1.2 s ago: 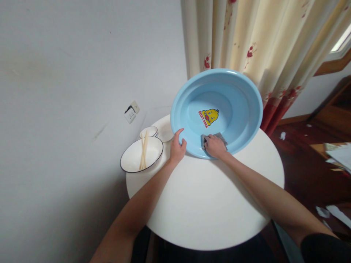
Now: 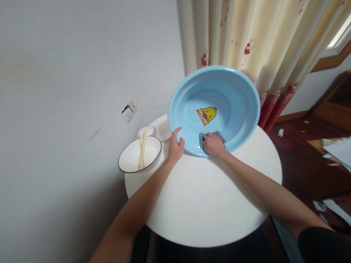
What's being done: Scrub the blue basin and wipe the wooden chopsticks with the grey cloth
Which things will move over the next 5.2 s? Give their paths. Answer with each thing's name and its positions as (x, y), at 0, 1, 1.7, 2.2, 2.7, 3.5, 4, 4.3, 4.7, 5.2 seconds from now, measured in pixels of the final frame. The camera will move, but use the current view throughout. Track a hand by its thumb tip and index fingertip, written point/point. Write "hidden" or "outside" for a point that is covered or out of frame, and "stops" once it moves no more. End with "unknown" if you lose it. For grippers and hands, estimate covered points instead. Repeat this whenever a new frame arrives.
grey cloth: (210, 139) (199, 142) (206, 140) (208, 139) (216, 137) (201, 142) (212, 138) (211, 139) (208, 140) (207, 140)
right hand: (204, 141)/(203, 140) (197, 143)/(192, 136) (199, 139)/(198, 138) (201, 139)/(201, 138) (207, 140)/(207, 139) (198, 142)/(194, 136) (205, 140)/(204, 140) (204, 140)/(204, 140) (202, 141)/(201, 139) (201, 141)/(199, 138)

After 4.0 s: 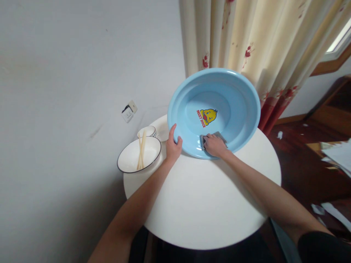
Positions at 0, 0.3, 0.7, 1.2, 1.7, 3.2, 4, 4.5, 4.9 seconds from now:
grey cloth: (212, 140) (211, 140) (208, 141) (207, 141) (200, 144) (212, 140) (203, 143) (200, 143) (211, 140)
left hand: (180, 135)/(175, 125) (183, 137)/(178, 127) (182, 140)/(180, 129) (181, 139)/(181, 126) (180, 138)/(186, 131) (178, 137)/(180, 127) (181, 139)/(185, 130) stops
right hand: (205, 142)/(204, 141) (204, 142)/(204, 141) (202, 142)/(200, 140) (201, 142)/(199, 139) (197, 143)/(194, 137) (205, 141)/(205, 140) (200, 142)/(197, 138) (197, 142)/(194, 136) (204, 142)/(203, 140)

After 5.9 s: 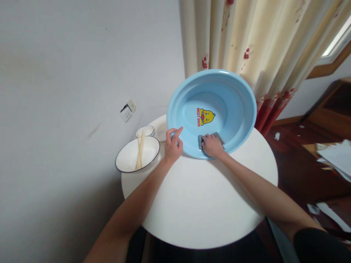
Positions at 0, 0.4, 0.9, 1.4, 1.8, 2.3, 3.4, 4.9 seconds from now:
grey cloth: (210, 140) (198, 144) (208, 140) (212, 140) (209, 140) (204, 142) (214, 139) (207, 141)
left hand: (178, 138)/(182, 128) (177, 138)/(181, 129) (177, 137)/(180, 128) (177, 137)/(180, 128) (182, 139)/(180, 126) (181, 140)/(185, 130) (180, 141)/(186, 136) (179, 141)/(186, 137)
right hand: (203, 142)/(202, 140) (196, 143)/(192, 137) (202, 142)/(200, 139) (204, 142)/(204, 140) (203, 141)/(202, 139) (199, 143)/(196, 137) (205, 142)/(206, 140) (201, 142)/(200, 139)

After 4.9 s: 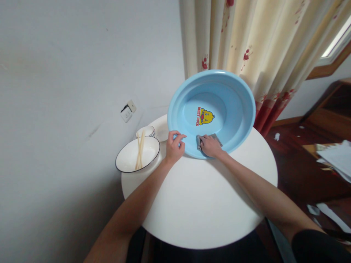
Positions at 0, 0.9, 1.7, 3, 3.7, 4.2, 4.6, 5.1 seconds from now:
grey cloth: (207, 141) (200, 143) (215, 139) (209, 140) (198, 142) (212, 139) (200, 143) (199, 143)
right hand: (201, 142)/(200, 139) (198, 144)/(195, 138) (205, 142)/(205, 140) (203, 140)/(202, 139) (197, 141)/(194, 136) (206, 140)/(204, 138) (199, 143)/(194, 137) (198, 142)/(193, 137)

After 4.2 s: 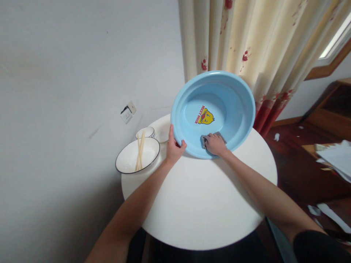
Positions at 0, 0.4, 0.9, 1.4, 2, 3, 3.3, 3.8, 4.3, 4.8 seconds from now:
grey cloth: (212, 140) (200, 143) (199, 143) (213, 140) (204, 143) (214, 140) (214, 140) (197, 145) (199, 144) (211, 141)
right hand: (206, 141)/(204, 139) (199, 143)/(195, 137) (198, 143)/(194, 137) (206, 141)/(204, 139) (201, 144)/(196, 139) (208, 141)/(207, 140) (207, 142)/(207, 140) (197, 145)/(192, 138) (198, 143)/(193, 137) (205, 142)/(202, 140)

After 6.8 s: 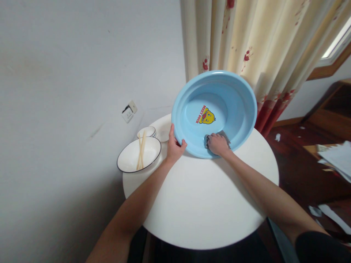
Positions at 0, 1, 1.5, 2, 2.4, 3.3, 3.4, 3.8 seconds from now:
grey cloth: (216, 140) (201, 144) (215, 140) (210, 141) (199, 143) (212, 141) stops
right hand: (209, 140)/(208, 140) (199, 142)/(195, 140) (208, 140)/(208, 140) (203, 141)/(201, 140) (198, 142)/(193, 137) (206, 141)/(205, 140) stops

